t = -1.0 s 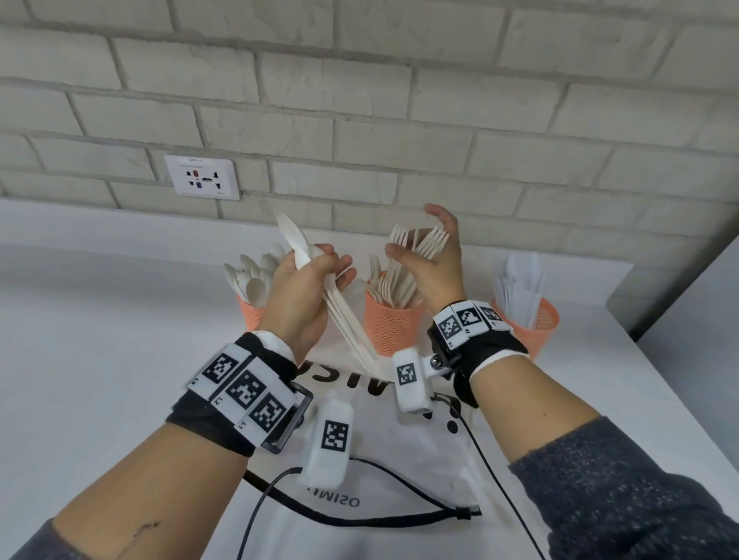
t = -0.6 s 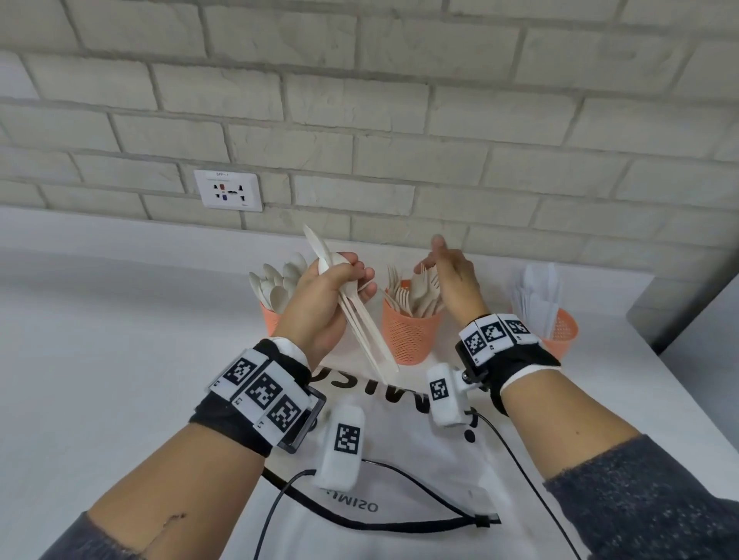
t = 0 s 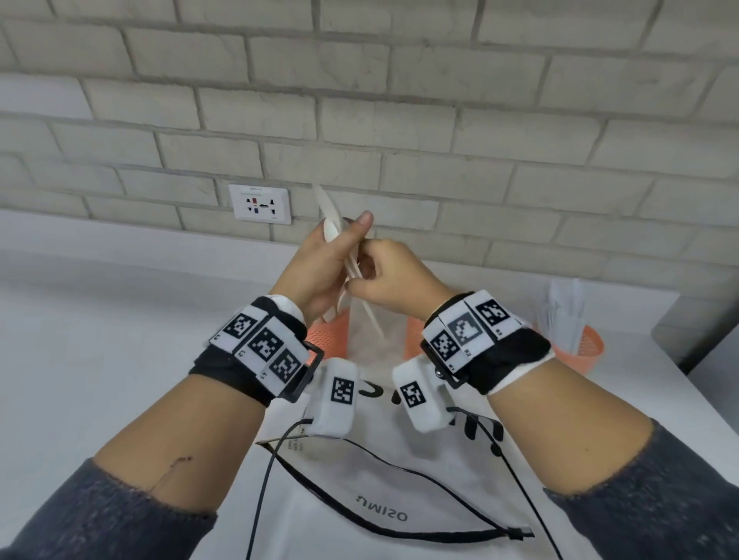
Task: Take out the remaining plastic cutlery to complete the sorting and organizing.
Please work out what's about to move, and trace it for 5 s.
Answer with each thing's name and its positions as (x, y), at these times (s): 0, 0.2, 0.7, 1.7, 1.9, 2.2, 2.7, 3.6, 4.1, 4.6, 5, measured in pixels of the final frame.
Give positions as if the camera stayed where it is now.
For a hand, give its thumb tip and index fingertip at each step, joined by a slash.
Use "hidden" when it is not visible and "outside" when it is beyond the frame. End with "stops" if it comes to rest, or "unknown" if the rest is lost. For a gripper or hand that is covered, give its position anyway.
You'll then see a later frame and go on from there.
bunch of white plastic spoons: (349, 260) (363, 246) (349, 293) hidden hidden hidden hidden hidden hidden hidden hidden
white zip pouch with black lettering: (395, 456) (395, 456) (395, 456) (390, 447) (417, 417) (447, 428) (444, 402) (412, 449) (463, 465) stops
bunch of white plastic spoons: hidden hidden hidden hidden hidden hidden hidden (472, 437) (506, 410) (453, 348) (458, 346)
white plastic knife: hidden hidden hidden hidden hidden hidden hidden hidden (492, 384) (466, 347) (472, 359)
left hand: (373, 214)/(366, 232) (343, 218)/(326, 217) (331, 306)/(314, 271) (338, 461)/(340, 434) (352, 370)/(346, 369) (363, 392)/(383, 420) (369, 404)/(397, 405) (416, 397)/(429, 425) (494, 420)/(504, 380) (491, 328)/(504, 344) (487, 323)/(501, 336)
right hand: (347, 283)/(353, 275) (349, 266)/(351, 260) (327, 312)/(339, 302) (363, 403)/(367, 426) (420, 483)/(387, 478) (457, 476)/(434, 467) (385, 421)/(390, 410) (481, 483)/(480, 479) (460, 445)/(465, 430) (494, 367)/(474, 382) (487, 368)/(463, 383)

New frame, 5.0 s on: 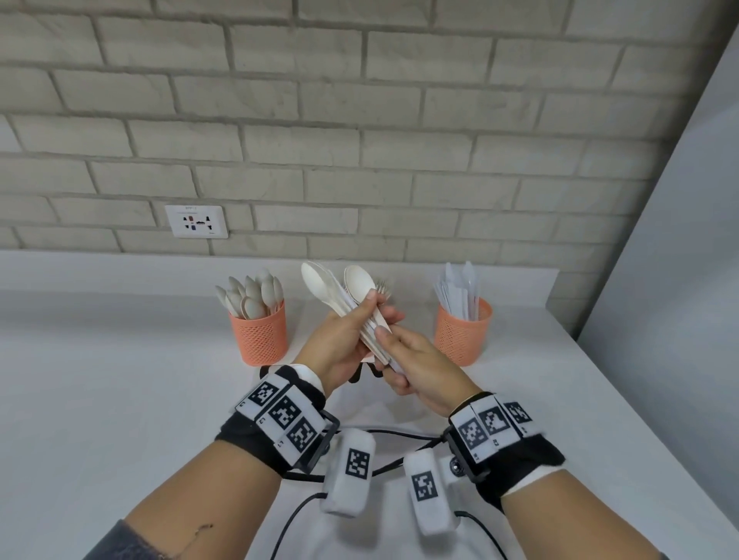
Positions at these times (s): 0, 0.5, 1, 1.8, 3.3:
bunch of white plastic spoons: (356, 312) (359, 309) (367, 309) (364, 300) (279, 275)
white plastic knife: (367, 321) (387, 302) (413, 308) (463, 296) hidden
left hand: (376, 291)/(387, 300) (393, 306)/(401, 304) (383, 307)/(389, 301) (383, 295)/(396, 287) (265, 324)/(224, 280)
right hand: (378, 325)/(365, 343) (386, 323)/(371, 321) (404, 323)/(395, 330) (464, 279)/(467, 271) (266, 264)/(271, 241)

